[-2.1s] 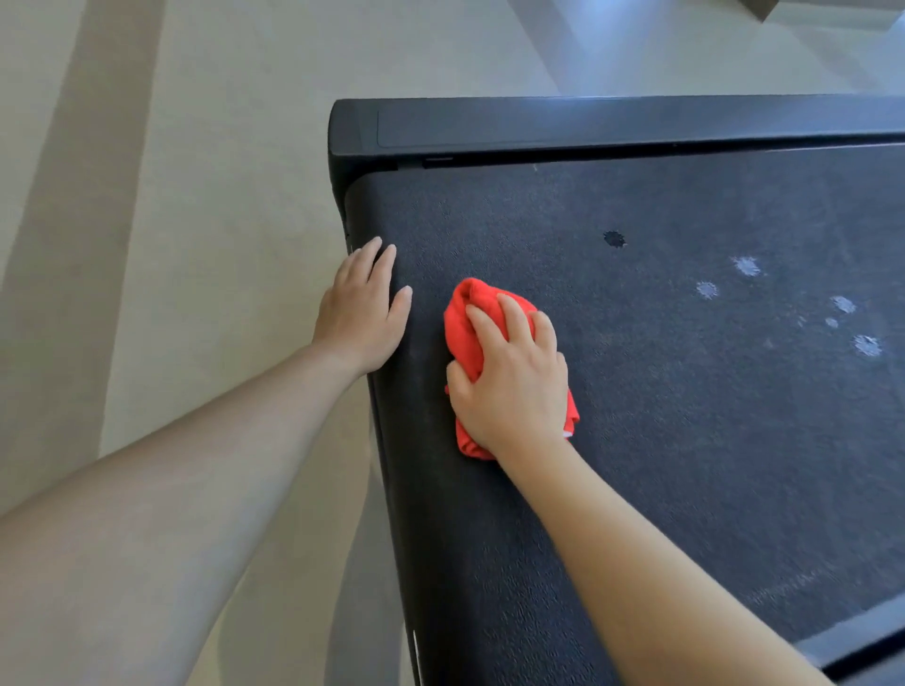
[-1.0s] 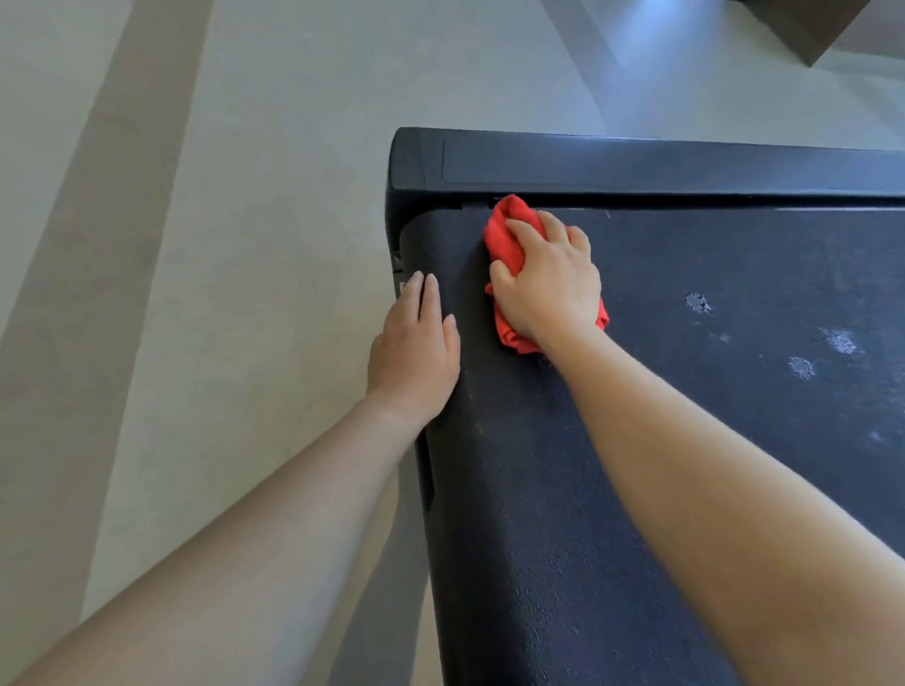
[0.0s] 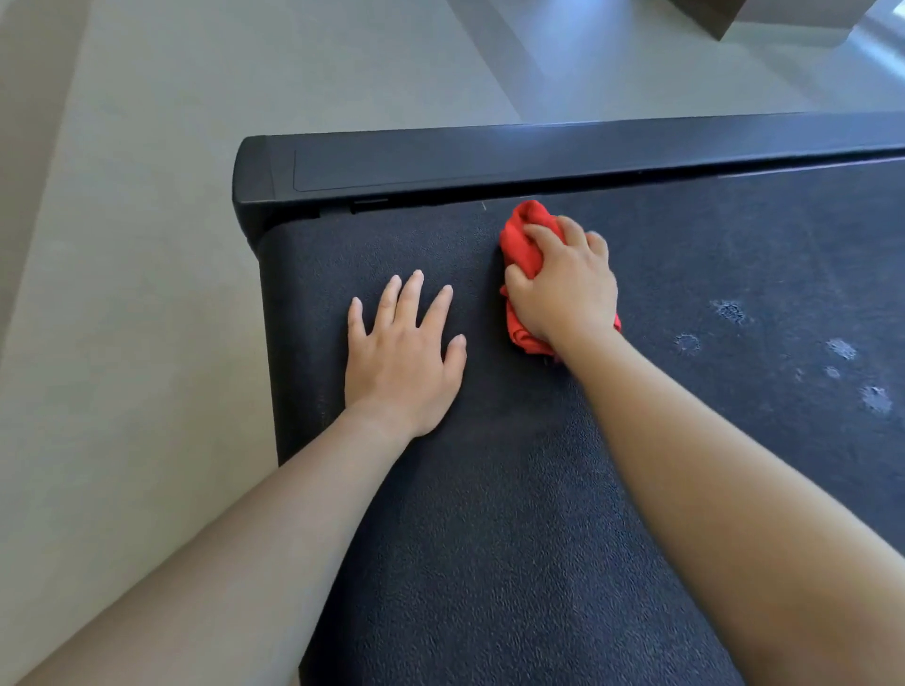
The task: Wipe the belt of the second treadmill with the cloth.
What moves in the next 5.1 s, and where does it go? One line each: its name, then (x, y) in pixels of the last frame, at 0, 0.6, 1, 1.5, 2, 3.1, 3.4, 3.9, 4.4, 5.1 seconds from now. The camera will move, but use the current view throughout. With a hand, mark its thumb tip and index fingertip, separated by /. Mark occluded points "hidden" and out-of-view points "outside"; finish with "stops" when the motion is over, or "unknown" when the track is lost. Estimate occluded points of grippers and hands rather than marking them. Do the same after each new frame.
red cloth: (550, 277) (584, 345) (586, 277) (679, 356) (731, 516) (689, 304) (788, 416) (840, 562) (848, 604) (866, 452)
left hand: (456, 329)/(445, 276) (490, 315)/(467, 267) (489, 311)/(467, 264) (536, 370)/(506, 311) (608, 390)/(600, 338) (605, 281)/(577, 238) (652, 367)/(625, 304) (713, 457)/(683, 377) (712, 458)/(685, 379) (741, 419)/(701, 356)
right hand: (515, 265)/(529, 226) (549, 327)/(558, 282) (555, 268)/(567, 227) (646, 340)/(660, 307) (686, 501)/(709, 434) (661, 290)/(672, 252) (752, 398)/(769, 352) (798, 526)/(830, 475) (796, 566)/(827, 509) (839, 434)/(839, 390)

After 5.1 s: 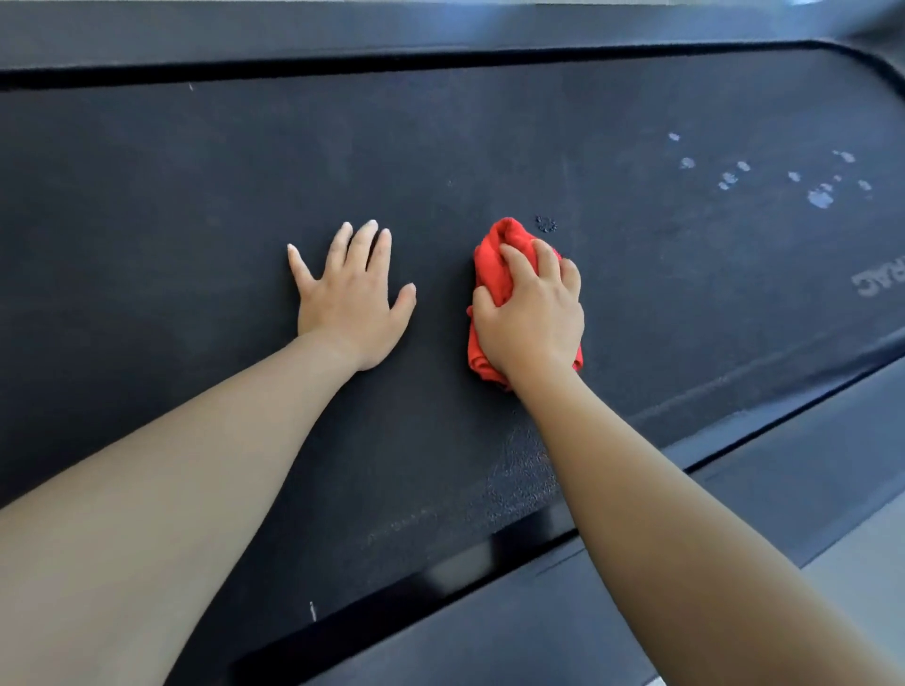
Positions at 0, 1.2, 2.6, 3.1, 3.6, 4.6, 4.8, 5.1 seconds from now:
red cloth: (519, 303) (527, 192) (442, 114) (511, 182) (504, 116) (575, 204) (617, 268) (614, 272)
left hand: (408, 279)/(382, 224) (445, 168)/(415, 135) (410, 162)/(371, 120) (408, 163)/(378, 125) (453, 141)/(431, 103) (463, 161)/(439, 129) (492, 197)/(466, 160) (521, 251)/(499, 210)
right hand: (489, 286)/(504, 250) (499, 182)/(497, 149) (411, 104)/(407, 72) (481, 182)/(476, 140) (475, 105)/(473, 77) (547, 204)/(542, 161) (590, 267)/(585, 219) (580, 275)/(575, 230)

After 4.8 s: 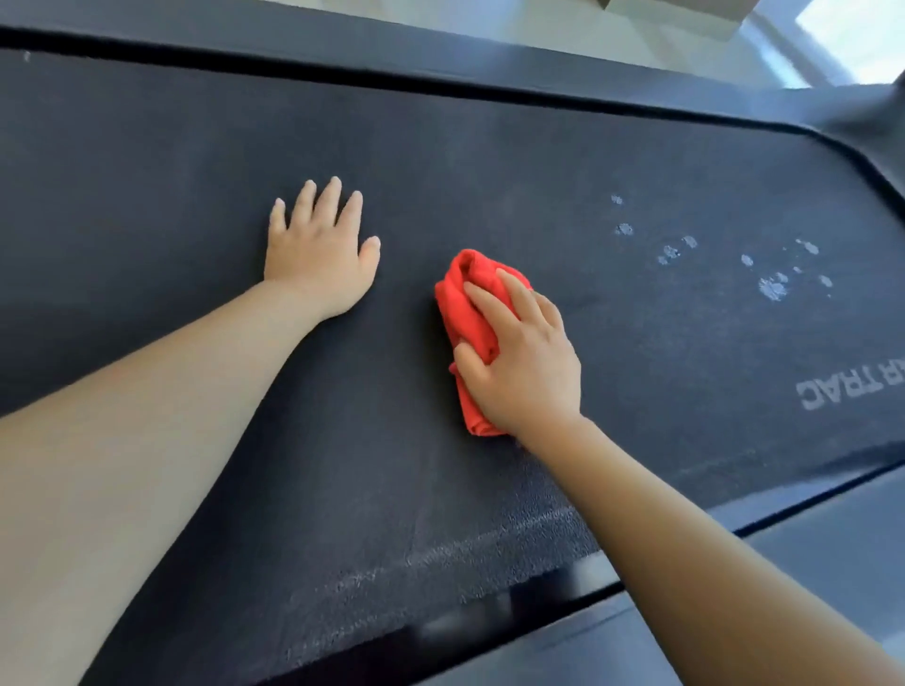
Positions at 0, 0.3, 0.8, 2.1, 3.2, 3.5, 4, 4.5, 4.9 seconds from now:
red cloth: (495, 342) (492, 347) (490, 419) (583, 332) (505, 139) (515, 165) (520, 171) (618, 242) (625, 344)
left hand: (369, 235)/(350, 189) (383, 305)/(369, 252) (361, 357)/(358, 302) (482, 261)/(467, 217) (474, 190)/(446, 140) (462, 184)/(430, 137) (458, 182)/(427, 141) (501, 230)/(478, 190) (541, 387)/(514, 324)
right hand: (460, 338)/(466, 278) (446, 345)/(452, 289) (433, 426)/(444, 361) (540, 312)/(557, 274) (482, 118)/(477, 100) (489, 152)/(482, 127) (497, 157)/(489, 134) (600, 221)/(594, 200) (598, 330)/(593, 297)

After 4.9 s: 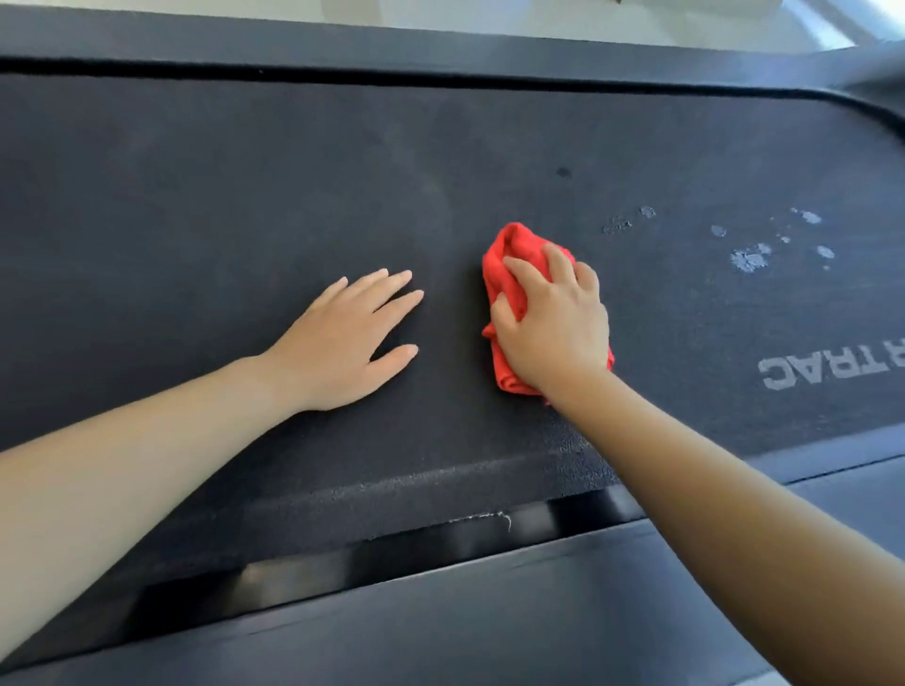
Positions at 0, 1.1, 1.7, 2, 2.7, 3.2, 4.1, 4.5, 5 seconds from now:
red cloth: (539, 310) (568, 305) (564, 176) (540, 132) (514, 116) (575, 155) (677, 336) (689, 314) (679, 245)
left hand: (418, 346)/(418, 290) (489, 281)/(485, 233) (489, 169)/(474, 138) (489, 169)/(474, 136) (487, 168)/(470, 133) (486, 167)/(468, 134) (581, 235)/(566, 200) (582, 251)/(569, 213) (587, 188)/(576, 158)
right hand: (504, 294)/(506, 262) (542, 277)/(545, 253) (542, 154)/(539, 137) (519, 113)/(511, 98) (491, 101)/(484, 87) (558, 133)/(548, 120) (653, 322)/(647, 299) (663, 296)/(658, 279) (657, 221)/(651, 204)

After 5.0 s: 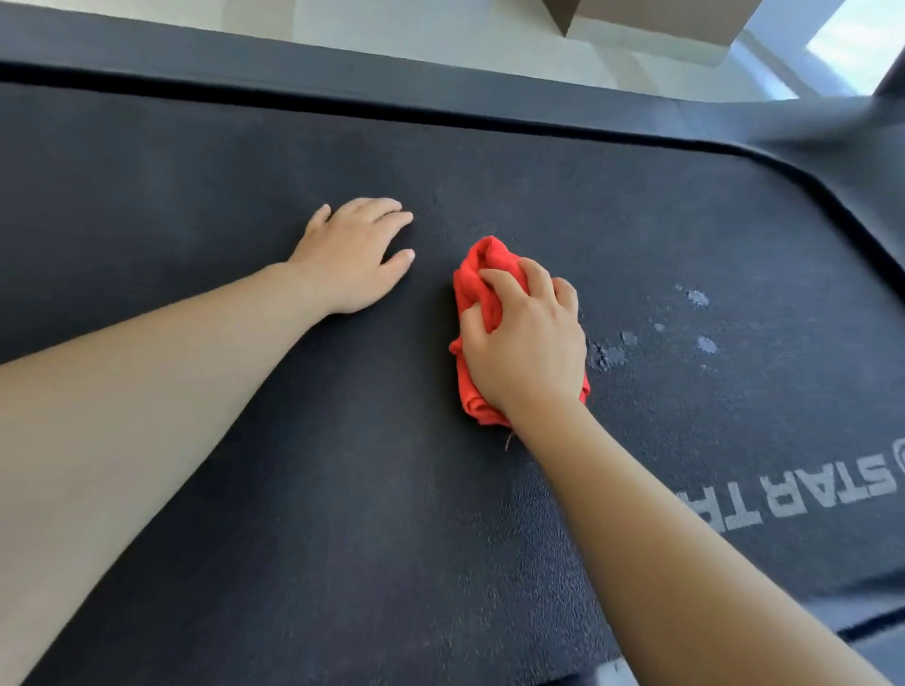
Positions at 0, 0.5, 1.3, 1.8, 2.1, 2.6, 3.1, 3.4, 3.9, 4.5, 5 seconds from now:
red cloth: (511, 332) (488, 219) (526, 323) (559, 344) (580, 364) (611, 525) (609, 397) (609, 332) (560, 218) (544, 188) (603, 198)
left hand: (410, 249)/(407, 208) (406, 208)/(387, 161) (408, 206)/(389, 167) (464, 340)/(447, 277) (490, 390)/(475, 320) (484, 391)/(471, 326) (488, 379)/(479, 318) (505, 304)/(484, 253) (485, 213)/(452, 180) (480, 210)/(452, 175) (528, 208)/(520, 178)
right hand: (478, 302)/(483, 276) (460, 189)/(460, 170) (500, 299)/(497, 268) (533, 318)/(534, 291) (552, 334)/(556, 304) (580, 485)/(585, 441) (585, 363)/(591, 339) (587, 302)/(583, 274) (534, 194)/(525, 175) (521, 170)/(513, 153) (585, 177)/(580, 165)

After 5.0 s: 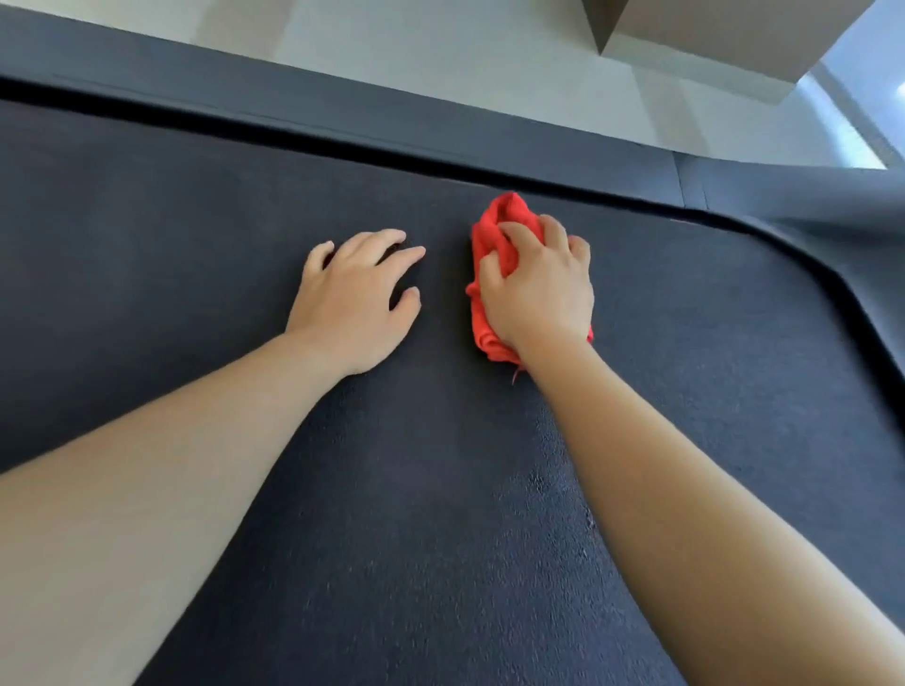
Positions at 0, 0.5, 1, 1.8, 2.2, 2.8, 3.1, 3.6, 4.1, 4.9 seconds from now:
red cloth: (523, 279) (544, 346) (594, 420) outside outside outside outside outside outside (856, 369)
left hand: (414, 283)/(418, 241) (419, 277)/(422, 237) (452, 363)/(441, 307) (455, 441)/(466, 382) (463, 487)/(474, 422) (591, 590)/(599, 505) (665, 650)/(679, 561) (710, 659)/(724, 565) (813, 612)/(816, 529) (772, 361)/(764, 314)
right hand: (497, 251)/(503, 232) (511, 324)/(515, 291) (564, 396)/(567, 362) (509, 646)/(532, 582) (542, 667)/(563, 601) outside/(722, 639) outside outside outside (845, 345)/(834, 315)

